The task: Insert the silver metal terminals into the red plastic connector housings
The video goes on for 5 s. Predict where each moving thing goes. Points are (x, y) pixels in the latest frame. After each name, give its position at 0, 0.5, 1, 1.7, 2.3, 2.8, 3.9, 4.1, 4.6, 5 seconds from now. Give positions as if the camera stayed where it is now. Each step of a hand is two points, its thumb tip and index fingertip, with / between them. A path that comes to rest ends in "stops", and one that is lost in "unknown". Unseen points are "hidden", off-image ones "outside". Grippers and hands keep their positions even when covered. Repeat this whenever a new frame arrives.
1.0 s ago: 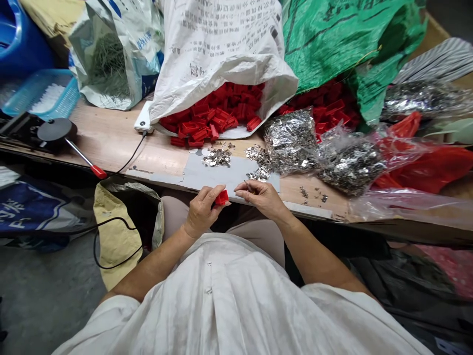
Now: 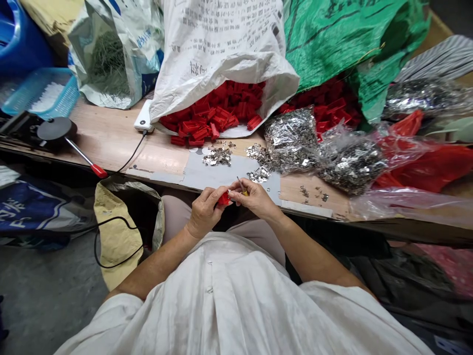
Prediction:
red plastic connector housing: (223, 199) (230, 203) (221, 215) (215, 200) (216, 202) (216, 200) (206, 194) (206, 193) (217, 188) (224, 188)
small yellow-handled screwdriver: (243, 188) (237, 186) (233, 196) (228, 192) (225, 198) (227, 199) hidden hidden (231, 167) (236, 174)
silver metal terminal: hidden hidden hidden hidden hidden hidden hidden hidden (222, 172) (226, 181)
left hand: (229, 202)/(229, 188) (229, 205)/(230, 191) (230, 195)/(234, 196) (214, 186)/(224, 190) (215, 187)/(218, 197) (216, 188)/(221, 195) (216, 192)/(206, 190) (214, 196)/(210, 191) (220, 191)/(219, 185) (224, 192)/(225, 186)
right hand: (228, 194)/(231, 191) (233, 193)/(228, 194) (225, 206)/(224, 205) (232, 192)/(227, 196) (226, 201)/(226, 206) (228, 199)/(228, 207) (217, 169)/(215, 167) (209, 165)/(209, 163) (224, 171)/(224, 174) (229, 179)/(228, 182)

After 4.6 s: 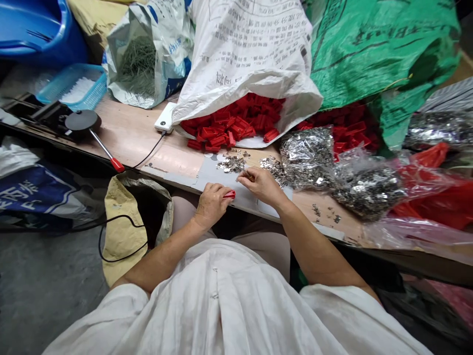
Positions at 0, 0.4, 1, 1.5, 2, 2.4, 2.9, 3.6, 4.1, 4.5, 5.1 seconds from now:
red plastic connector housing: (229, 194) (236, 195) (237, 198) (238, 195) (236, 192) (236, 193) (234, 193) (233, 193) (233, 192) (180, 187) hidden
small yellow-handled screwdriver: (246, 176) (250, 183) (249, 186) (250, 189) (242, 192) (241, 192) (242, 192) (241, 192) (247, 180) stops
silver metal terminal: (237, 179) (239, 189) (239, 190) hidden hidden hidden hidden hidden hidden hidden hidden
left hand: (232, 198)/(232, 192) (236, 199)/(237, 194) (242, 206)/(237, 195) (233, 199)/(240, 192) (231, 197)/(240, 192) (231, 197)/(239, 192) (232, 196)/(237, 191) (231, 196)/(236, 187) (229, 198)/(241, 192) (183, 194)/(191, 181) (195, 163)/(192, 146)
right hand: (239, 178)/(239, 182) (242, 187)/(241, 190) (243, 187)/(242, 191) (243, 191)/(243, 194) (245, 193)/(244, 200) (242, 193)/(243, 196) (245, 194)/(243, 198) (243, 192)/(242, 196) (242, 181)/(239, 178) (227, 172)/(224, 170) (243, 177)/(240, 177)

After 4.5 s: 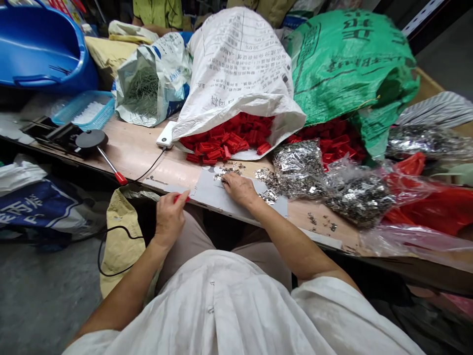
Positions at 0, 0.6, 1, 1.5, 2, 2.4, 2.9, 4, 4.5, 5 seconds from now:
red plastic connector housing: hidden hidden hidden (198, 161) (222, 198) (223, 201) (226, 201) (234, 212) (230, 214) (230, 214)
small yellow-handled screwdriver: (244, 189) (243, 187) (246, 186) (272, 192) hidden hidden hidden (254, 188) (244, 201) (245, 203)
silver metal terminal: hidden hidden hidden hidden hidden hidden hidden (242, 190) (234, 202) (234, 204)
left hand: (183, 205)/(190, 193) (194, 176)/(191, 160) (210, 156)/(208, 144) (211, 158)/(207, 160) (225, 203)/(219, 191) (226, 206)/(219, 192) (228, 209)/(219, 192) (235, 218)/(228, 203) (229, 205)/(232, 206) (229, 205)/(228, 208)
right hand: (225, 184)/(222, 181) (240, 188)/(237, 188) (242, 189)/(239, 188) (268, 193)/(264, 191) (261, 190)/(259, 192) (266, 189)/(263, 189) (258, 191)/(256, 191) (246, 190)/(243, 191) (236, 203)/(233, 201) (237, 204)/(234, 205)

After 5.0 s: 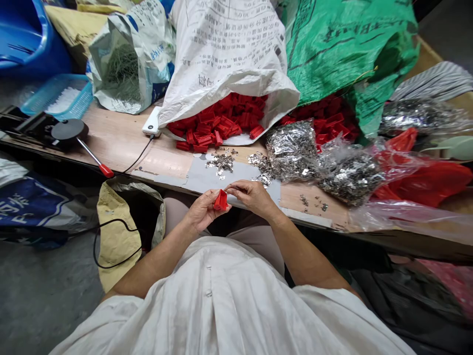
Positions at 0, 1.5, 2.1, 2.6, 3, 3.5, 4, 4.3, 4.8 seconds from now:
red plastic connector housing: (221, 201) (221, 202) (222, 212) (217, 203) (217, 203) (221, 207) (211, 198) (216, 194) (228, 189)
small yellow-handled screwdriver: (236, 189) (235, 189) (230, 195) (229, 188) (227, 199) hidden hidden hidden (237, 180)
left hand: (220, 192)/(219, 196) (221, 193)/(224, 193) (229, 200)/(229, 198) (220, 188)/(228, 190) (215, 189)/(222, 197) (220, 191)/(221, 200) (220, 196)/(216, 193) (221, 198)/(222, 187) (229, 193)/(230, 188)
right hand: (228, 191)/(225, 192) (227, 194)/(226, 196) (226, 205)/(225, 205) (230, 194)/(225, 196) (228, 202)/(228, 209) (233, 207)/(230, 209) (227, 180)/(226, 178) (228, 176)/(226, 175) (237, 185)/(230, 185)

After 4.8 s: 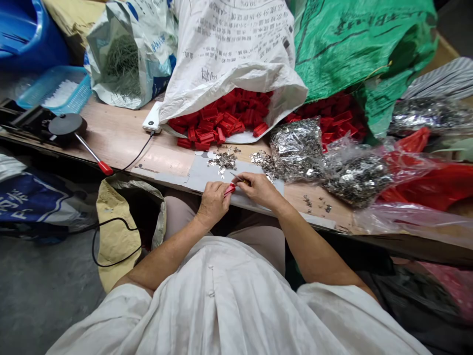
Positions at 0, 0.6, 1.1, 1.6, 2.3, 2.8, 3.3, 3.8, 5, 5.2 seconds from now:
small yellow-handled screwdriver: (239, 179) (236, 179) (238, 185) (239, 192) hidden hidden hidden hidden hidden hidden
left hand: (231, 193)/(232, 187) (231, 193)/(232, 188) (229, 194)/(232, 188) (226, 197)/(236, 191) (227, 196)/(234, 190) (228, 195)/(234, 189) (228, 195)/(233, 189) (226, 195)/(234, 190) (163, 202)/(162, 189) (175, 196)/(172, 183)
right hand: (239, 185)/(232, 184) (240, 184)/(234, 181) (236, 185)/(227, 179) (243, 190)/(240, 194) (239, 192)/(240, 196) (239, 194)/(240, 198) (240, 193)/(242, 199) (242, 191)/(244, 199) (206, 151)/(205, 146) (204, 152)/(204, 152)

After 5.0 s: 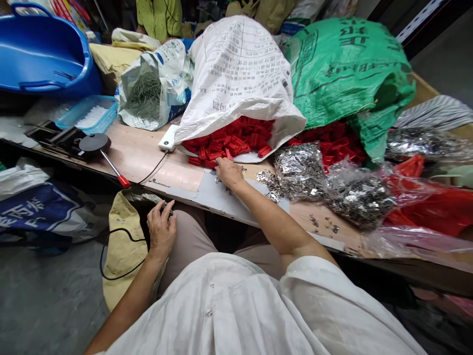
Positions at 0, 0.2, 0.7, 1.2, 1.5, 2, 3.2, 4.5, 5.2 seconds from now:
red plastic connector housing: (211, 164) (210, 169) (218, 207) (219, 209) (220, 212) (228, 213) (239, 216) stops
left hand: (175, 214)/(174, 202) (187, 209)/(184, 197) (221, 210)/(217, 202) (223, 214)/(214, 202) (224, 218)/(215, 204) (228, 217)/(224, 203) (237, 220)/(242, 210) (239, 222)/(242, 210) (240, 224)/(240, 211)
right hand: (216, 168)/(215, 163) (214, 169)/(214, 169) (229, 206)/(225, 205) (270, 201)/(269, 201) (267, 201)/(266, 201) (269, 200)/(267, 200) (245, 211)/(248, 215) (245, 213)/(252, 218) (243, 215)/(250, 218)

